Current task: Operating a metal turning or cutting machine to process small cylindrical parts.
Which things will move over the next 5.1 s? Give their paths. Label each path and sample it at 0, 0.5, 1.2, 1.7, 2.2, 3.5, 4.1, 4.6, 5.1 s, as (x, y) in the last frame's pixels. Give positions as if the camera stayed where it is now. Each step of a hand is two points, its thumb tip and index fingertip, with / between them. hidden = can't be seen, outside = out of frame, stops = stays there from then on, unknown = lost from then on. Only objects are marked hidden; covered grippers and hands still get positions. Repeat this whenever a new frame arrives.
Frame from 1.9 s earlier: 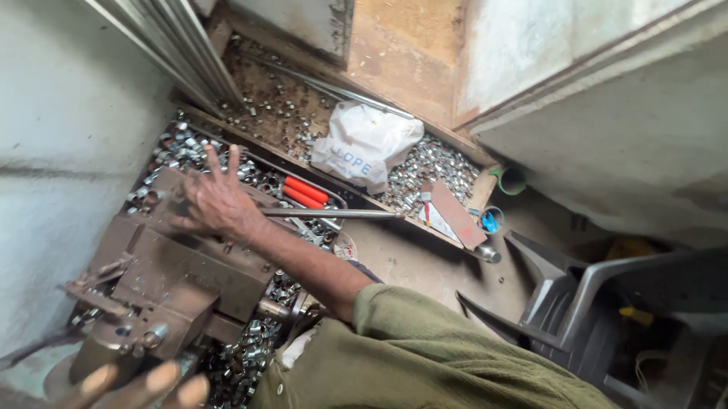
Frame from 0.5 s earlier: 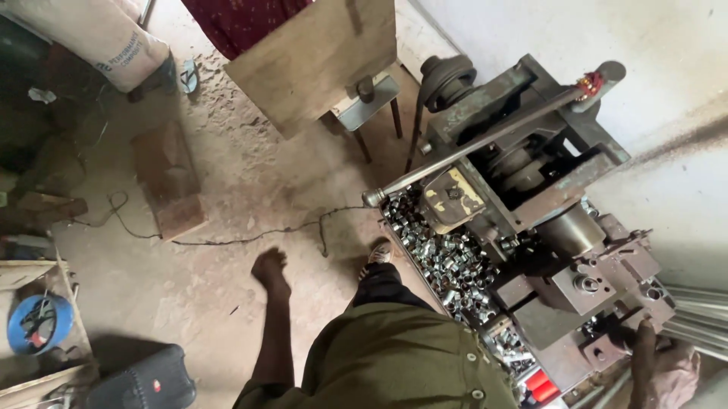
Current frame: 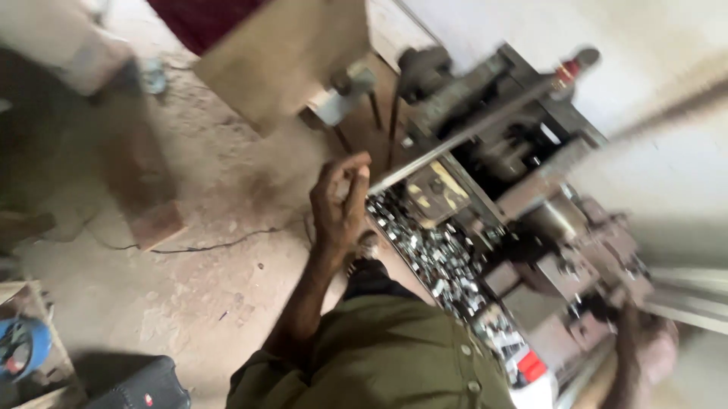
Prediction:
long steel lever with red thread: (472, 133) (487, 128) (483, 119) (480, 111) (467, 110) (482, 121) stops
left hand: (359, 170)/(361, 157) (404, 179)/(398, 171) (413, 200)/(395, 195) (406, 195)/(401, 179) (397, 186)/(393, 171) (172, 258)/(181, 253) outside (231, 150)/(234, 143) (371, 152)/(379, 147)
right hand: (625, 302)/(647, 319) (643, 304)/(657, 317) (684, 311)/(671, 329) (687, 315)/(674, 332) (676, 292)/(677, 308) (653, 293)/(650, 294) unknown

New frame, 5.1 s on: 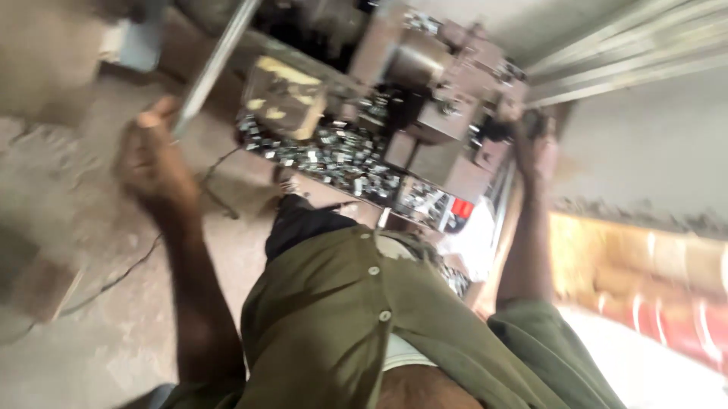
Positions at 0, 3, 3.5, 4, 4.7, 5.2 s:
long steel lever with red thread: (231, 36) hidden hidden outside outside outside
round black handwheel: hidden (390, 202) (400, 185) (397, 199) (408, 178) (408, 173)
right hand: (516, 118)/(534, 113) (360, 230)/(343, 228) (386, 233)/(378, 242) (364, 227)/(363, 221) (429, 232)/(397, 229) (437, 229)/(396, 240)

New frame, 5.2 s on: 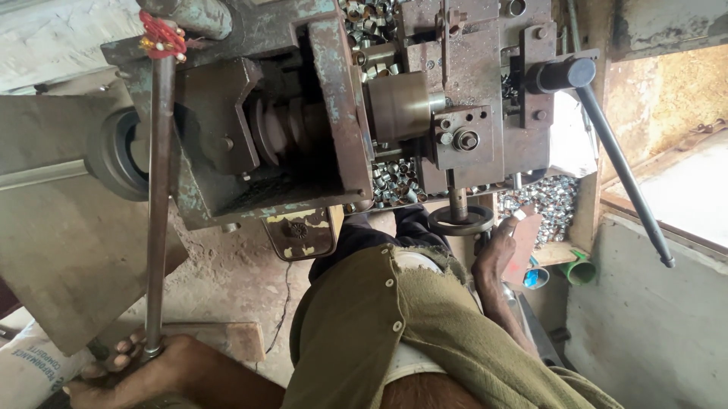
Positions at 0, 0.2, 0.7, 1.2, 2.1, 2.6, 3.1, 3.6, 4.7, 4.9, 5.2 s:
left hand: (70, 396)/(99, 358) (70, 399)/(99, 356) (67, 398)/(90, 355) (81, 394)/(110, 364) (137, 337)/(74, 376) (99, 402)/(105, 354) (83, 402)/(101, 358) (84, 395)/(97, 367) (98, 388)/(86, 363) (106, 382)/(89, 355) (120, 353)/(74, 380)
right hand: (521, 219)/(482, 238) (518, 218)/(485, 239) (517, 214)/(486, 240) (447, 226)/(441, 219) (446, 234)/(440, 225) (446, 235)/(445, 229) (514, 217)/(495, 242) (456, 226)/(460, 220) (460, 237)/(455, 227) (453, 228)/(450, 214) (485, 223)/(467, 231)

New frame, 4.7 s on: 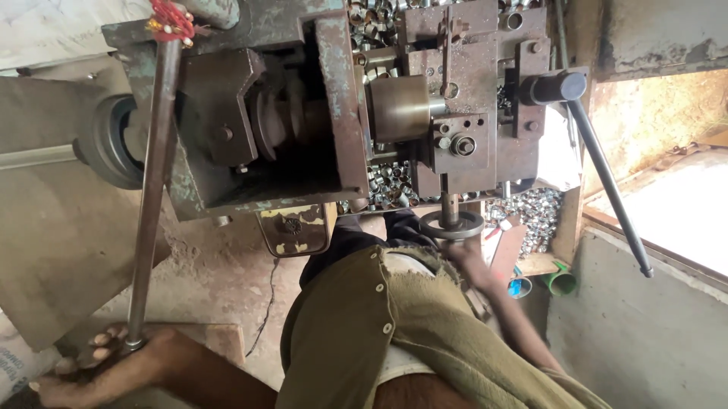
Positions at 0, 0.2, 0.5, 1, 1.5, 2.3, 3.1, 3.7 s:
left hand: (70, 388)/(58, 361) (80, 381)/(62, 352) (97, 351)/(46, 378) (53, 393)/(84, 356) (92, 364)/(58, 361) (65, 390)/(62, 360) (93, 361)/(46, 380) (77, 376)/(49, 376)
right hand: (448, 243)/(443, 232) (442, 233)/(439, 220) (473, 229)/(455, 237) (499, 220)/(477, 246) (431, 228)/(425, 227) (427, 245)/(423, 231) (491, 225)/(463, 228) (487, 224)/(474, 247)

